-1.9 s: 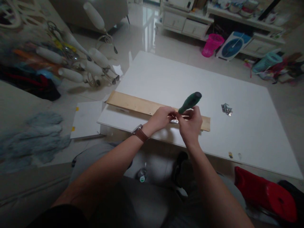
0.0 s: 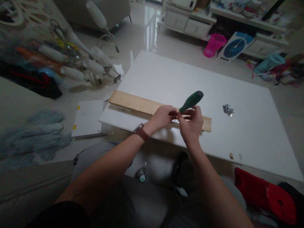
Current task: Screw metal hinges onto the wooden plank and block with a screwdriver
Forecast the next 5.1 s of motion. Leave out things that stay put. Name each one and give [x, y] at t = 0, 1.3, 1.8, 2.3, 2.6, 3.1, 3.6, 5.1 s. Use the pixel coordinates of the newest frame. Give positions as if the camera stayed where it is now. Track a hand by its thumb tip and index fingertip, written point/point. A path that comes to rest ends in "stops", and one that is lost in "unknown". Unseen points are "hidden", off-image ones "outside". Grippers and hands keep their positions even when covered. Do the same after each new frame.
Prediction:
green-handled screwdriver: [189, 103] [198, 107] [194, 107] [190, 106] [190, 105] [188, 103] stops
left hand: [175, 117]/[179, 117] [170, 119]/[173, 121] [171, 119]/[173, 121] [171, 118]/[174, 120] [174, 118]/[176, 120] [175, 118]/[177, 119] [175, 117]/[177, 119] [177, 117]/[179, 117]

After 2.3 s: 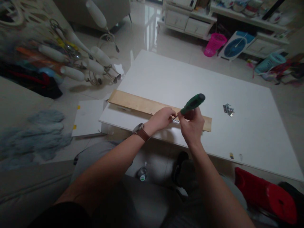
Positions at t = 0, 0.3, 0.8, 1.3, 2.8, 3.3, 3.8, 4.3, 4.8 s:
left hand: [171, 118]/[174, 120] [174, 118]/[177, 120] [175, 118]/[177, 119] stops

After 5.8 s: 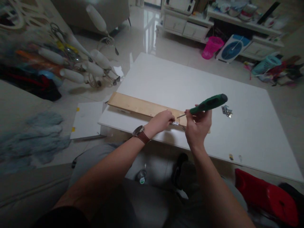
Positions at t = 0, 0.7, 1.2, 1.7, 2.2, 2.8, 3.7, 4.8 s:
green-handled screwdriver: [203, 106] [206, 106] [205, 106] [205, 106] [204, 106] [203, 106] [196, 107] [185, 126]
left hand: [171, 121]/[174, 125] [171, 120]/[171, 123] [172, 121]/[171, 121] stops
right hand: [187, 111]/[195, 106] [190, 110]/[197, 105] [190, 110]/[197, 106] [189, 111]/[196, 107] [189, 111]/[196, 108] [188, 111]/[195, 107] [190, 120]/[193, 114] [175, 126]/[172, 122]

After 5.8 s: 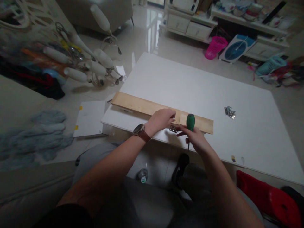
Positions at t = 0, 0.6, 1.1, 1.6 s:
green-handled screwdriver: [190, 125] [184, 132] [183, 135] [191, 132]
small silver metal hinge: [173, 129] [177, 134] stops
right hand: [179, 126]/[175, 128] [180, 135]/[182, 140] [181, 139]/[180, 139] [187, 134]/[186, 137]

